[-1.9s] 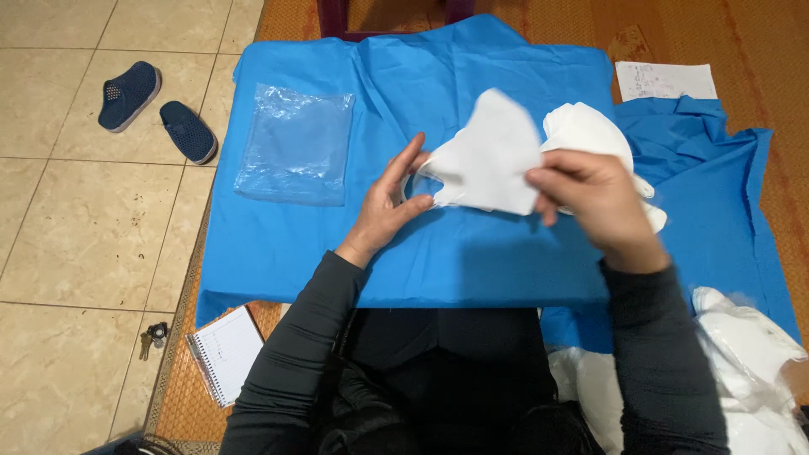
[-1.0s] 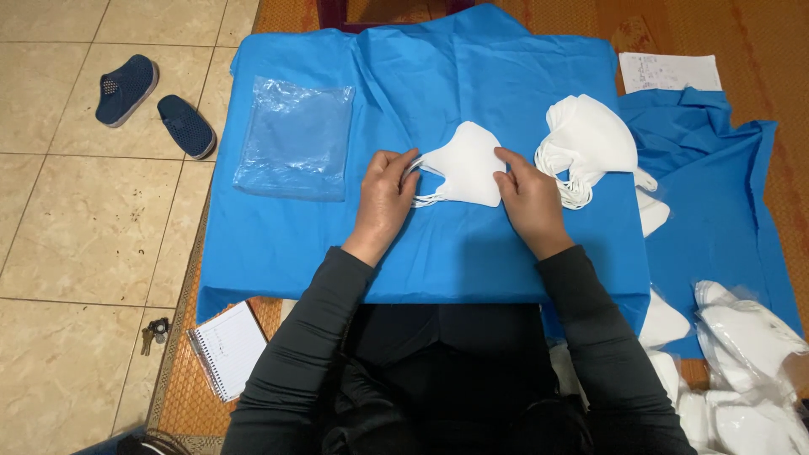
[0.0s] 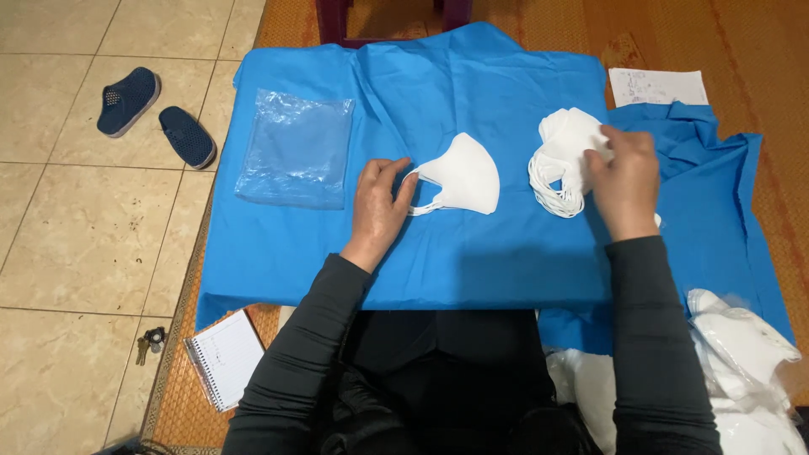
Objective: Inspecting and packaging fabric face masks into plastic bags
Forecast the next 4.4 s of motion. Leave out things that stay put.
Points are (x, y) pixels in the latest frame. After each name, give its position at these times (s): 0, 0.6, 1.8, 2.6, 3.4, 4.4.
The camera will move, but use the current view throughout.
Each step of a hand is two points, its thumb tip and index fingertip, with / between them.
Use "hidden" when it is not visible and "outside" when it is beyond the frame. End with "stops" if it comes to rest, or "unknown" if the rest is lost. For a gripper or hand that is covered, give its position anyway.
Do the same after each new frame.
white fabric face mask: (576, 142) (580, 144) (475, 161) (462, 174) stops
left hand: (415, 176)/(408, 159) (411, 178)/(408, 160) (416, 180)/(405, 141) (409, 188)/(413, 169) stops
right hand: (592, 152)/(604, 128) (588, 160)/(619, 137) (509, 172)/(515, 137) (494, 181)/(488, 169) (551, 168)/(550, 150) (584, 164)/(608, 143)

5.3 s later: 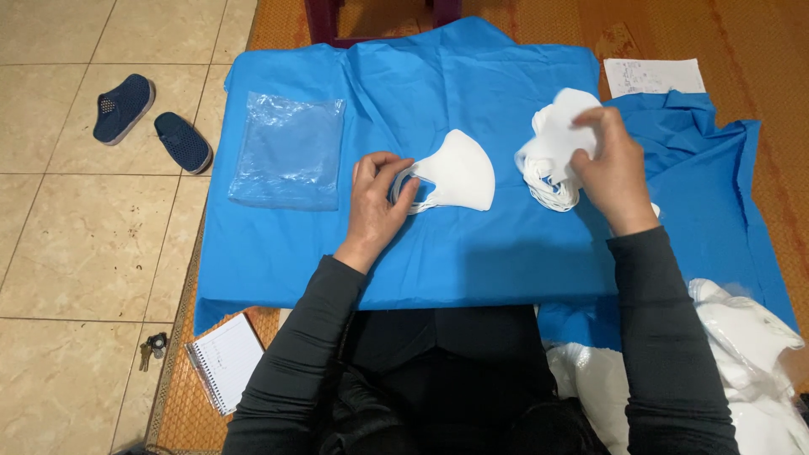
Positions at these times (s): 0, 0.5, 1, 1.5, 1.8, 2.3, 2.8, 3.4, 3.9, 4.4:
white fabric face mask: (565, 130) (463, 153) (462, 164) (458, 169) stops
white fabric face mask: hidden (572, 140) (572, 140) (572, 140) (572, 140) (572, 140) (572, 140) (574, 138) (570, 136) (554, 128)
left hand: (418, 180)/(411, 161) (415, 182)/(406, 142) (405, 175)/(404, 150) (404, 183)/(404, 164) (404, 187)/(405, 167) (414, 180)/(401, 163) (415, 179)/(402, 164) (413, 179)/(402, 164) (413, 179)/(402, 164) (419, 182)/(413, 153)
right hand: (581, 155)/(578, 125) (498, 158)/(484, 136) (495, 170)/(487, 155) (486, 178)/(480, 165) (485, 180)/(479, 169) (561, 155)/(562, 136) (581, 156)/(612, 136) (590, 150)/(614, 130) (596, 149)/(609, 123) (600, 118)/(600, 124)

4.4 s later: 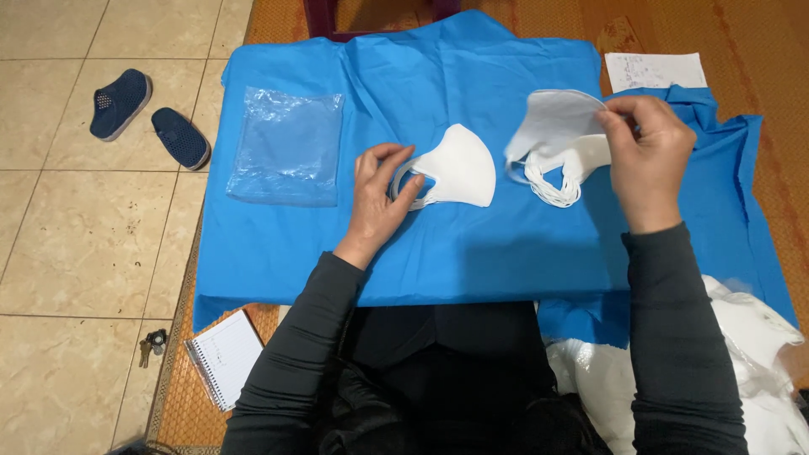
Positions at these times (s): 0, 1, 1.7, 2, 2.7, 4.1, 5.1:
white fabric face mask: (557, 123) (458, 164) (461, 165) (461, 165) (461, 165) hidden hidden
white fabric face mask: (589, 152) (589, 152) (589, 152) (589, 152) (575, 135) (470, 153) (458, 164)
left hand: (420, 177)/(414, 148) (404, 180)/(407, 157) (416, 176)/(401, 154) (416, 175)/(401, 154) (413, 174)/(403, 155) (415, 175)/(407, 139) (403, 182)/(402, 160)
right hand: (603, 113)/(603, 119) (491, 168)/(486, 145) (547, 157)/(548, 140) (587, 153)/(609, 132) (584, 151)/(603, 139) (488, 167)/(482, 155) (485, 181)/(480, 166)

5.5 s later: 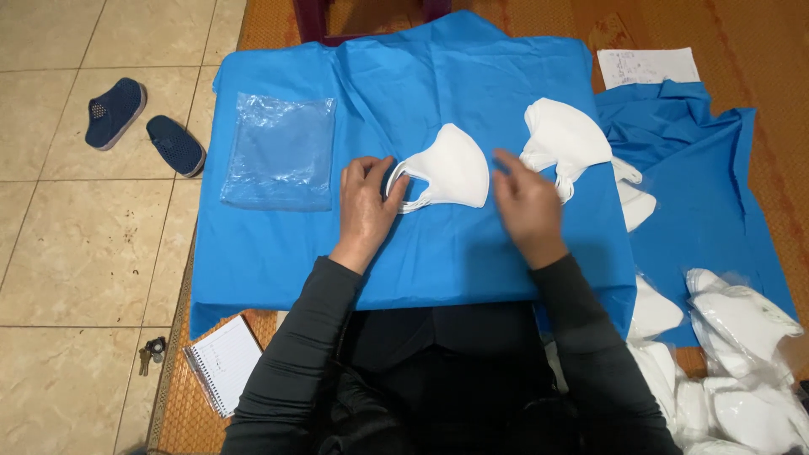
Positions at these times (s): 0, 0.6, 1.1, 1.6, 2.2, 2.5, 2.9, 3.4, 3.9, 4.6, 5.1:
white fabric face mask: (570, 135) (570, 135) (559, 132) (563, 128) (450, 152) (448, 157) (448, 166) stops
left hand: (407, 179)/(392, 161) (398, 177)/(388, 157) (392, 177)/(386, 157) (397, 177)/(392, 154) (408, 180)/(386, 134) (399, 176)/(385, 143) (398, 180)/(397, 157) (400, 186)/(400, 163) (407, 177)/(392, 156) stops
right hand: (501, 175)/(498, 155) (566, 154)/(595, 132) (578, 147)/(598, 138) (587, 141)/(580, 105) (495, 162)/(483, 137) (489, 168)/(481, 146) (483, 174)/(476, 156) (482, 178)/(475, 165) (570, 149)/(582, 127) (569, 150)/(595, 130) (571, 152)/(593, 118)

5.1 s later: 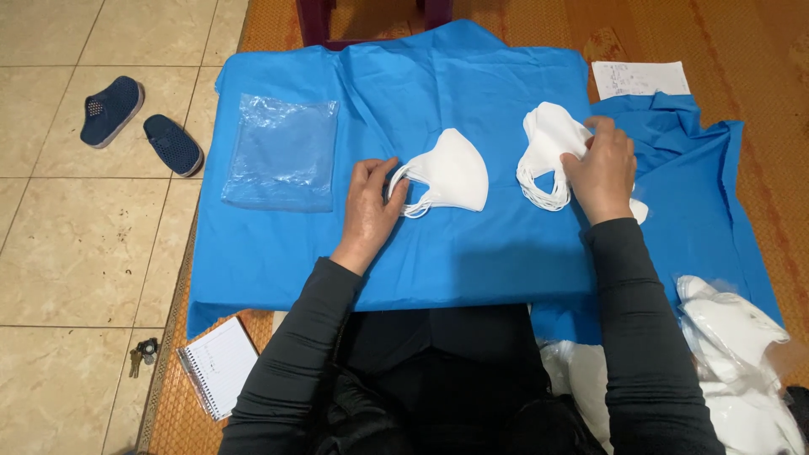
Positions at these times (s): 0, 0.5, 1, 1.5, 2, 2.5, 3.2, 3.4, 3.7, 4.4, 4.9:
white fabric face mask: (559, 136) (559, 136) (559, 136) (559, 137) (568, 135) (510, 139) (452, 167) stops
left hand: (405, 181)/(396, 160) (405, 182)/(396, 160) (405, 182)/(396, 160) (406, 183)/(395, 160) (405, 184)/(395, 159) (413, 192)/(405, 139) (396, 180)/(402, 164) (396, 183)/(399, 164) (400, 187)/(397, 166) (408, 176)/(397, 148) (406, 164)/(396, 151)
right hand: (568, 158)/(590, 126) (568, 159)/(594, 119) (589, 146)/(586, 127) (591, 149)/(594, 131) (598, 141)/(604, 128) (552, 143)/(558, 129) (485, 175)/(487, 150) (480, 176)/(476, 157) (481, 180)/(474, 166) (482, 181)/(474, 166) (568, 149)/(580, 122)

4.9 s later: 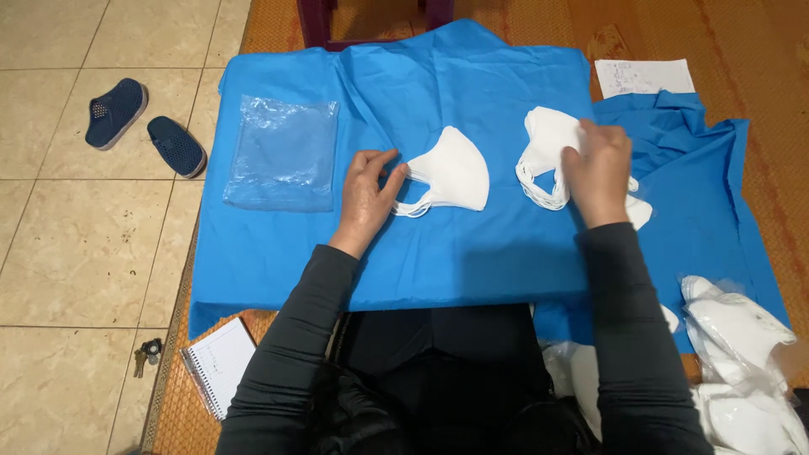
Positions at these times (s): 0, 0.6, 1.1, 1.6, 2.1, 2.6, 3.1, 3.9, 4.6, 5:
white fabric face mask: (554, 136) (554, 136) (554, 136) (554, 136) (558, 139) (483, 149) (451, 163) (450, 169) stops
left hand: (406, 165)/(396, 152) (404, 166)/(396, 153) (404, 166)/(395, 153) (404, 168)/(395, 155) (405, 170)/(397, 154) (431, 200)/(426, 147) (402, 171)/(402, 145) (398, 183)/(401, 164) (412, 176)/(394, 153) (409, 175)/(393, 154)
right hand: (569, 149)/(582, 122) (569, 156)/(600, 118) (571, 156)/(591, 125) (569, 155)/(590, 135) (572, 156)/(580, 154) (503, 159)/(521, 150) (485, 168)/(479, 155) (486, 184)/(476, 165) (578, 157)/(594, 135) (575, 157)/(596, 143)

